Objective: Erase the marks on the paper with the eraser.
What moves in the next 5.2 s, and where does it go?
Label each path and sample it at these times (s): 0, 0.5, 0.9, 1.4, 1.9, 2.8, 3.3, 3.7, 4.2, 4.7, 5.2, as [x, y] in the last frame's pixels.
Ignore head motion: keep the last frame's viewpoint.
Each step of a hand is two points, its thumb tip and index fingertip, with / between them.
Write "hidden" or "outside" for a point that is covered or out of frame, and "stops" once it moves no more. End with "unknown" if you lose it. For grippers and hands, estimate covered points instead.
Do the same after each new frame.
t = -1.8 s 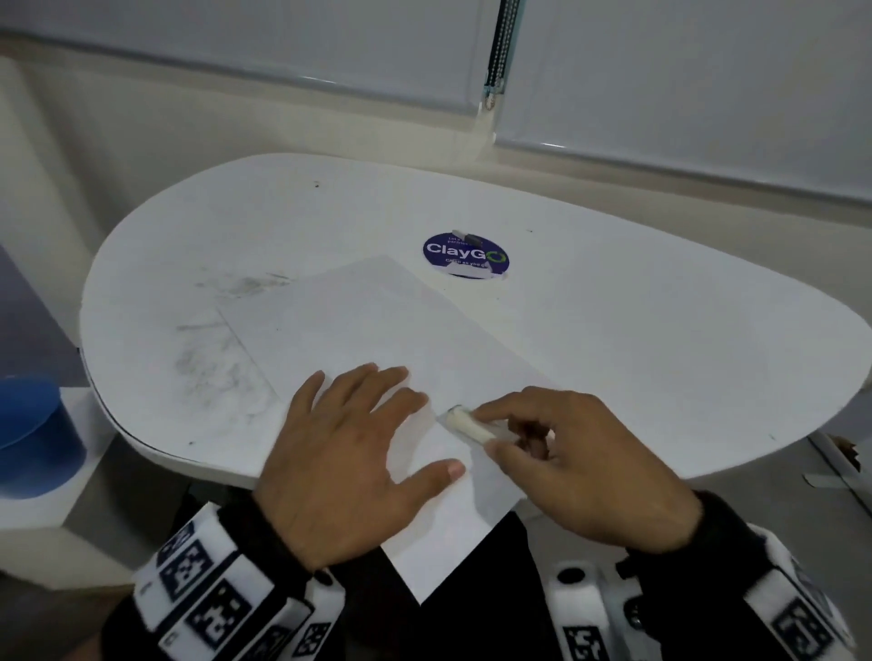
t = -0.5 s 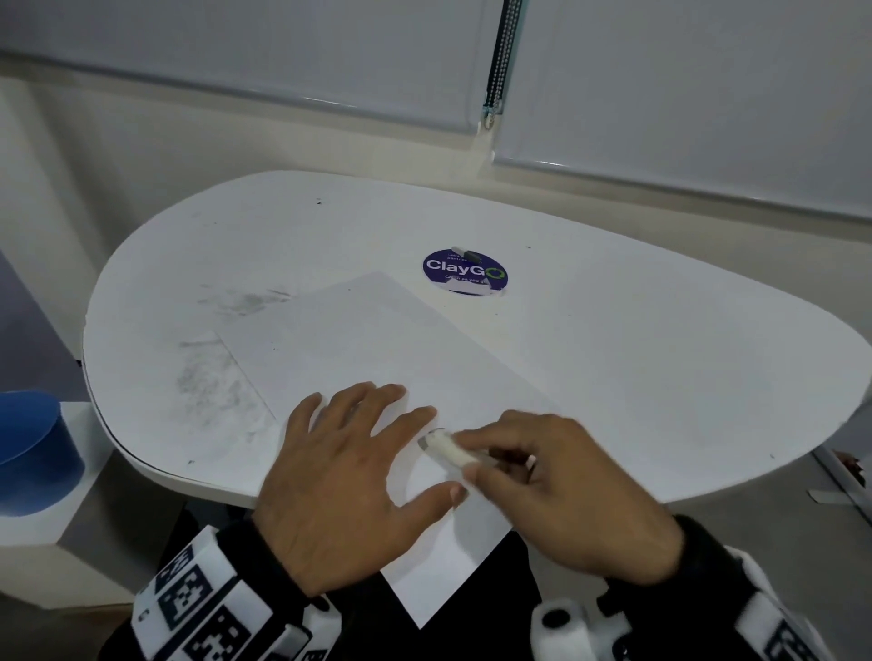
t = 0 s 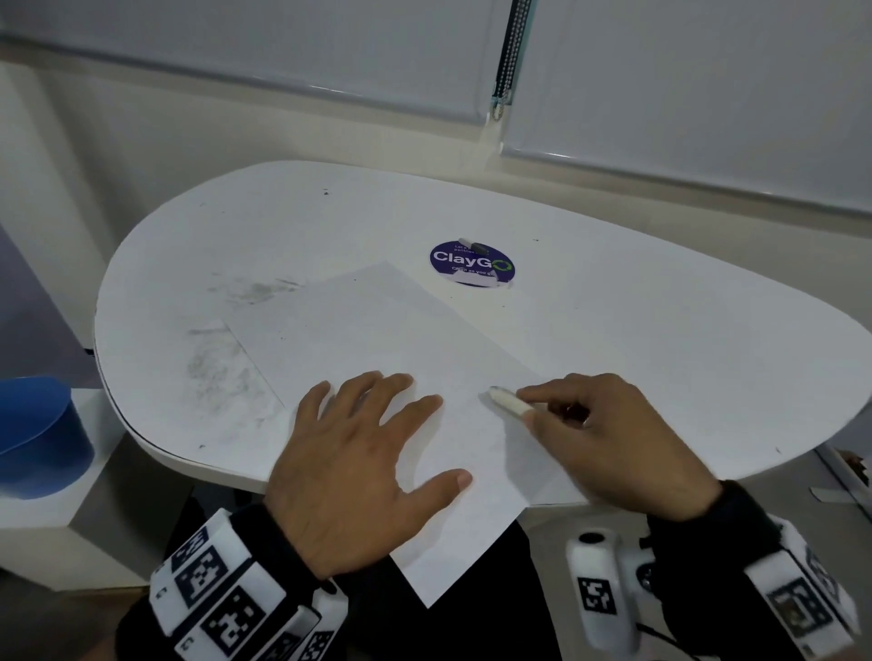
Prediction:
white stick eraser: [512, 403] [482, 420] [496, 413] [485, 414] [494, 404] [474, 430] [486, 409] [463, 423] [471, 421] [570, 362] [519, 389]
white sheet of paper: [401, 384] [399, 384] [398, 381] [398, 380] [396, 379] [404, 384] [404, 384] [406, 383] [403, 384] [401, 377] [408, 366]
left hand: [464, 473]/[434, 410] [462, 470]/[434, 410] [464, 467]/[431, 411] [455, 462]/[430, 406] [459, 463]/[431, 407] [459, 472]/[435, 407] [461, 472]/[435, 404] [463, 471]/[434, 406] [462, 472]/[432, 406] [449, 450]/[428, 422] [452, 466]/[428, 411]
right hand: [525, 404]/[507, 394] [501, 424]/[479, 407] [514, 417]/[494, 405] [499, 425]/[486, 407] [508, 416]/[491, 397] [497, 435]/[474, 418] [502, 416]/[484, 400] [483, 425]/[459, 408] [491, 429]/[473, 412] [580, 367]/[569, 352] [532, 394]/[519, 378]

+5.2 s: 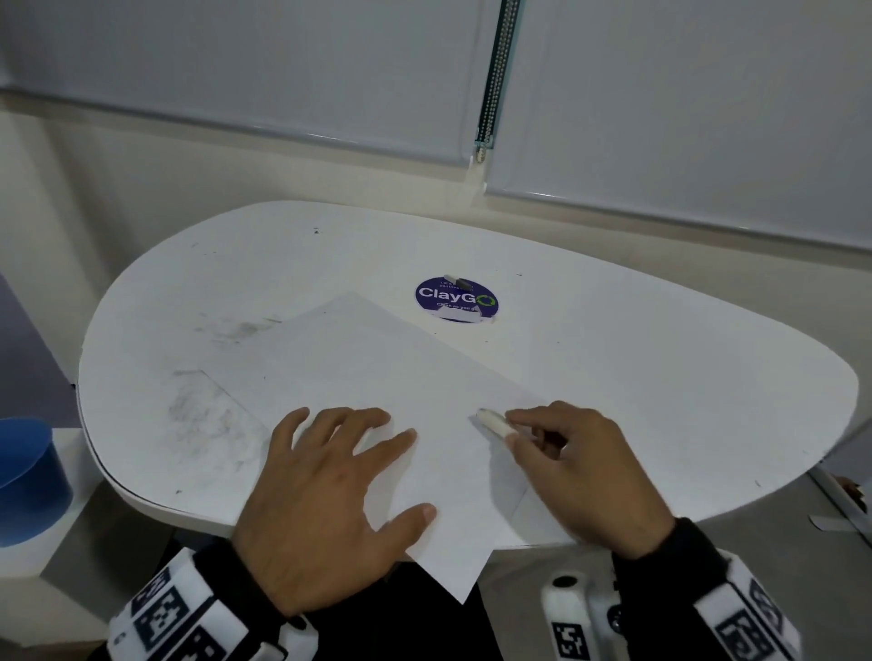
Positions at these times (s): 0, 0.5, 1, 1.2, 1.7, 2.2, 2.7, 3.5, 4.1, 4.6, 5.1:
white stick eraser: [499, 427] [459, 472] [494, 440] [449, 483] [490, 448] [447, 481] [469, 452] [454, 459] [446, 469] [495, 445] [493, 460]
left hand: [430, 508]/[410, 450] [444, 519]/[399, 439] [436, 503]/[409, 438] [445, 513]/[411, 438] [447, 525]/[409, 442] [450, 522]/[411, 449] [448, 526]/[413, 436] [450, 526]/[414, 438] [453, 522]/[414, 431] [438, 507]/[422, 425] [422, 511]/[424, 427]
right hand: [511, 431]/[499, 415] [479, 484]/[462, 476] [508, 447]/[489, 433] [464, 493]/[437, 477] [507, 454]/[489, 436] [459, 493]/[440, 476] [486, 462]/[469, 448] [470, 470]/[448, 454] [467, 480]/[444, 468] [509, 451]/[494, 425] [510, 467]/[488, 452]

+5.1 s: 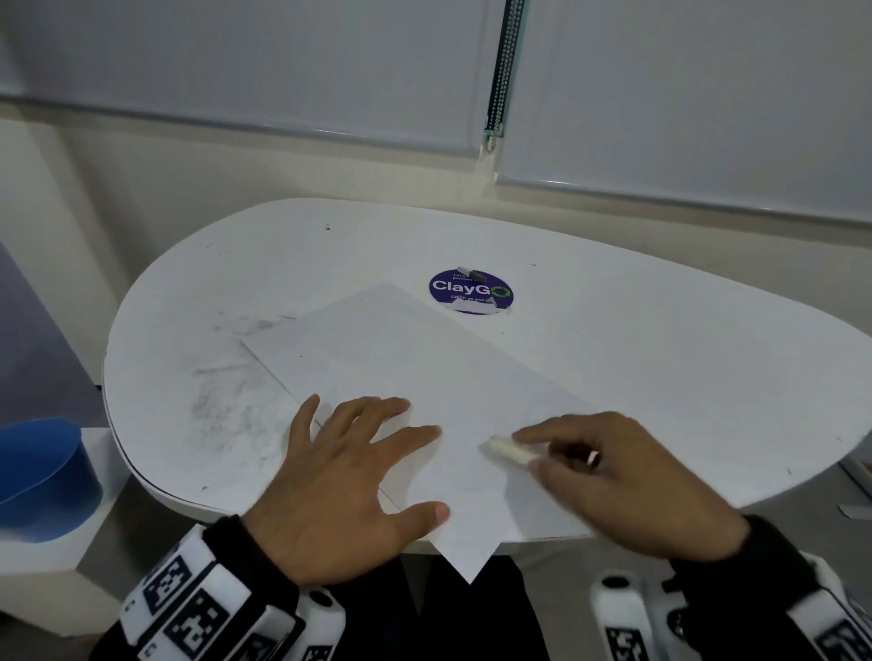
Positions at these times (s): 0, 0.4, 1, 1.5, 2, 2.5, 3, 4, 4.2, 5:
white stick eraser: [515, 452] [516, 447] [504, 449] [505, 439] [465, 495] [527, 435] [491, 473] [489, 477] [514, 447] [485, 475]
white sheet of paper: [416, 391] [417, 388] [409, 384] [410, 383] [407, 383] [409, 381] [394, 381] [383, 381] [405, 373] [403, 371]
left hand: [445, 504]/[443, 420] [466, 519]/[445, 424] [467, 528]/[441, 410] [475, 531]/[447, 407] [476, 532]/[444, 406] [469, 521]/[444, 407] [472, 516]/[451, 414] [477, 516]/[448, 432] [468, 507]/[448, 435] [473, 517]/[449, 426]
right hand: [533, 460]/[510, 445] [533, 455]/[508, 433] [516, 459]/[491, 442] [521, 437]/[513, 453] [478, 496]/[446, 476] [539, 436]/[522, 437] [504, 479]/[485, 461] [504, 482]/[485, 470] [528, 446]/[510, 444] [498, 480]/[487, 480]

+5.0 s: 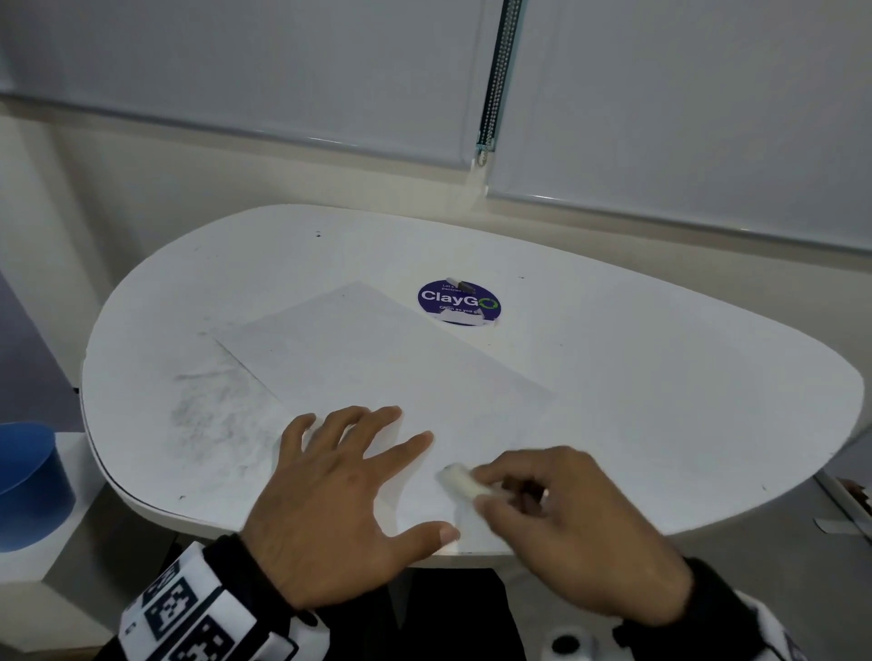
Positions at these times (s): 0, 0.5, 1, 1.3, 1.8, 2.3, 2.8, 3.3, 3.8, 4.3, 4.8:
white stick eraser: [467, 487] [455, 495] [501, 459] [501, 428] [451, 478] [495, 437] [496, 445] [487, 453] [460, 485] [501, 441] [512, 446]
white sheet of paper: [388, 382] [384, 381] [391, 398] [392, 410] [392, 410] [392, 411] [362, 424] [366, 426] [352, 435] stops
left hand: [454, 529]/[433, 437] [457, 521]/[435, 437] [446, 496]/[437, 461] [450, 513]/[418, 411] [452, 519]/[423, 413] [448, 518]/[427, 420] [452, 525]/[426, 441] [445, 531]/[436, 427] [460, 524]/[430, 460] [461, 534]/[437, 449] [461, 537]/[439, 425]
right hand: [480, 492]/[469, 492] [469, 499]/[454, 491] [505, 466]/[503, 463] [518, 428]/[507, 413] [462, 491]/[446, 476] [502, 439]/[493, 434] [503, 446]/[494, 443] [498, 453]/[486, 447] [476, 490]/[457, 468] [509, 436]/[497, 429] [522, 441]/[512, 437]

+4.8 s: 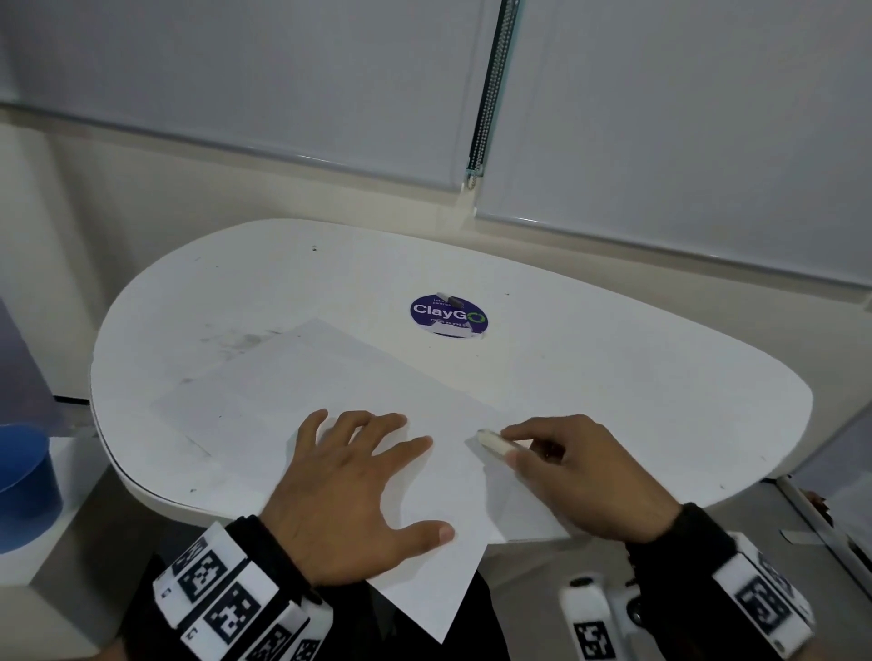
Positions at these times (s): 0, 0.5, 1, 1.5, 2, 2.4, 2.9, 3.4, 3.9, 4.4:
white stick eraser: [499, 446] [504, 442] [502, 448] [465, 516] [460, 487] [461, 506] [484, 439] [447, 468] [478, 481] [486, 481]
left hand: [453, 526]/[432, 427] [455, 531]/[433, 433] [450, 528]/[430, 430] [452, 523]/[432, 427] [434, 515]/[431, 433] [449, 525]/[431, 432] [449, 527]/[429, 433] [451, 525]/[429, 431] stops
right hand: [507, 440]/[498, 439] [512, 444]/[499, 434] [512, 455]/[493, 436] [485, 521]/[453, 502] [478, 499]/[456, 477] [478, 515]/[449, 491] [492, 437]/[476, 430] [463, 468]/[438, 457] [493, 493]/[468, 472] [502, 491]/[480, 469]

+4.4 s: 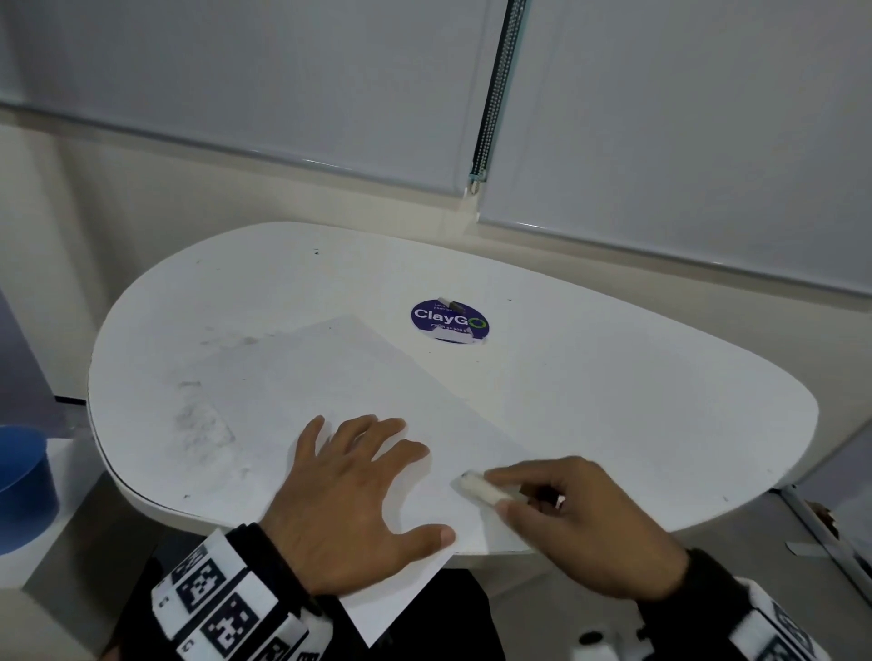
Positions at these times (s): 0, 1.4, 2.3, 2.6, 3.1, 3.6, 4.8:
white stick eraser: [485, 491] [492, 426] [466, 393] [477, 434] [487, 468] [477, 478] [480, 491]
white sheet of paper: [358, 429] [357, 432] [343, 435] [333, 422] [334, 417] [332, 416] [341, 412]
left hand: [451, 531]/[428, 442] [440, 508]/[433, 429] [431, 503]/[406, 466] [420, 506]/[418, 427] [429, 518]/[417, 428] [431, 528]/[419, 426] [432, 529]/[428, 444]
right hand: [502, 501]/[479, 477] [496, 429]/[491, 415] [482, 419]/[468, 417] [508, 439]/[509, 443] [504, 478]/[477, 461] [502, 490]/[458, 473] [498, 517]/[462, 495]

